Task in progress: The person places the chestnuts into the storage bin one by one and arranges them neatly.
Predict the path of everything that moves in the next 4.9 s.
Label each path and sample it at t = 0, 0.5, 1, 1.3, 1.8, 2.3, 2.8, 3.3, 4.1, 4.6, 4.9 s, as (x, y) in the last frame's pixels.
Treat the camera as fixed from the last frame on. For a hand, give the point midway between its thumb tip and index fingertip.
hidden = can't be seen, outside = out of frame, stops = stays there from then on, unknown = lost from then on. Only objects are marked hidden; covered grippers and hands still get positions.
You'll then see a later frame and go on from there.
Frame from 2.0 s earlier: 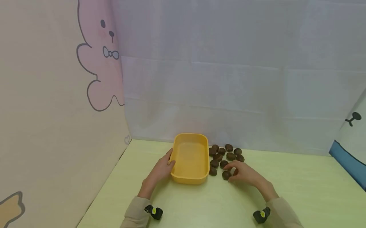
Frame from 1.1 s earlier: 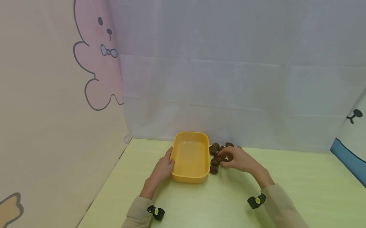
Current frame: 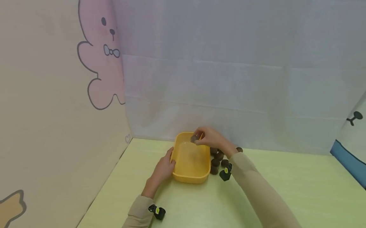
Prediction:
brown chestnut: (194, 139) (188, 136) (188, 138) (188, 144) (194, 146) stops
brown chestnut: (232, 155) (232, 155) (232, 155) (232, 155) (232, 155) (232, 155) (232, 155) (233, 155) (231, 147) (218, 140) (207, 137)
left hand: (173, 154) (172, 153) (175, 153) (175, 153) (176, 153) (176, 154) (176, 154) (179, 154) stops
right hand: (193, 140) (186, 136) (185, 142) (188, 145) (192, 134) (217, 139) (230, 149) (231, 153) (229, 149) (216, 141) (206, 138)

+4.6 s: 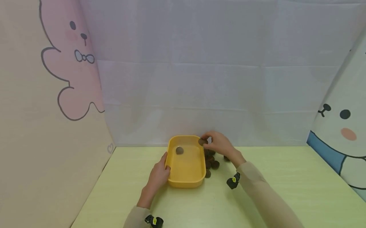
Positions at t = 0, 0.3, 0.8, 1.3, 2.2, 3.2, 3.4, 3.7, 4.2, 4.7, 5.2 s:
brown chestnut: (203, 142) (192, 139) (178, 143) (178, 149) (176, 156) stops
brown chestnut: (226, 158) (226, 158) (226, 158) (226, 158) (226, 158) (226, 158) (226, 158) (226, 158) (228, 158) (228, 155) (219, 150)
right hand: (201, 143) (191, 140) (177, 144) (176, 150) (179, 148) (210, 144) (216, 146) (222, 150) (226, 155) (225, 157) (217, 151)

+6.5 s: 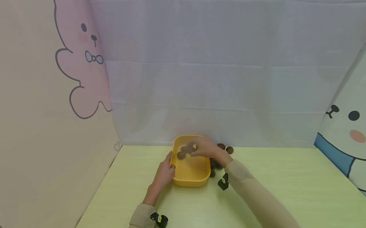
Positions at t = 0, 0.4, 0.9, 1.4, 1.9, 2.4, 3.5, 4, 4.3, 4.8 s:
brown chestnut: (190, 149) (182, 154) (178, 160) stops
brown chestnut: (230, 150) (230, 150) (230, 150) (230, 150) (230, 150) (230, 150) (225, 143) (214, 139) (201, 144) (179, 159)
right hand: (188, 152) (181, 157) (177, 162) (184, 152) (210, 141) (222, 144) (223, 143) (212, 140) (199, 146) (176, 162)

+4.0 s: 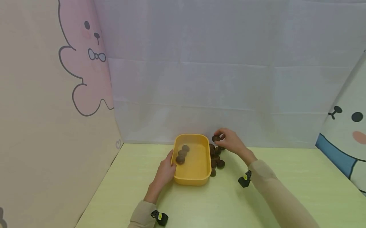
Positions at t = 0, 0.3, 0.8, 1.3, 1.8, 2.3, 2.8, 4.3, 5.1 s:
brown chestnut: (216, 139) (202, 143) (181, 157) (179, 165) (179, 169) stops
brown chestnut: (221, 148) (221, 148) (221, 148) (221, 148) (221, 148) (221, 148) (222, 146) (211, 134) (192, 144)
right hand: (213, 139) (200, 145) (178, 161) (176, 169) (191, 146) (217, 141) (222, 146) (208, 135) (190, 147)

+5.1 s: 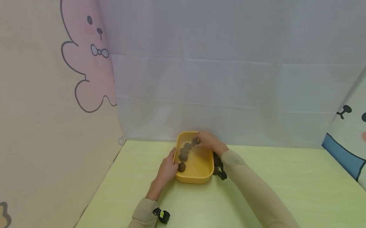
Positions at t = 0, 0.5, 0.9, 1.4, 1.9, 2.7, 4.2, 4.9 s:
brown chestnut: (221, 149) (221, 149) (221, 149) (221, 149) (221, 150) (219, 140) (194, 149) (195, 153)
right hand: (193, 145) (194, 145) (208, 133) (219, 143) (219, 149) (218, 140) (193, 153) (203, 139)

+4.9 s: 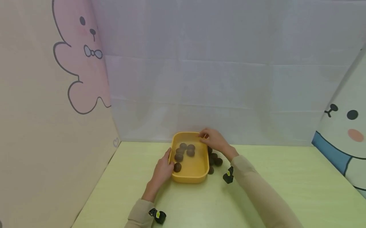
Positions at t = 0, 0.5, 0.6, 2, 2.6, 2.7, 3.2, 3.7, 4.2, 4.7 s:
brown chestnut: (218, 162) (218, 162) (218, 162) (211, 150) (194, 151) (191, 153) (190, 157) stops
right hand: (198, 139) (209, 147) (211, 150) (208, 151) (191, 153) (189, 156) (187, 161) (192, 150) (206, 150) (210, 156)

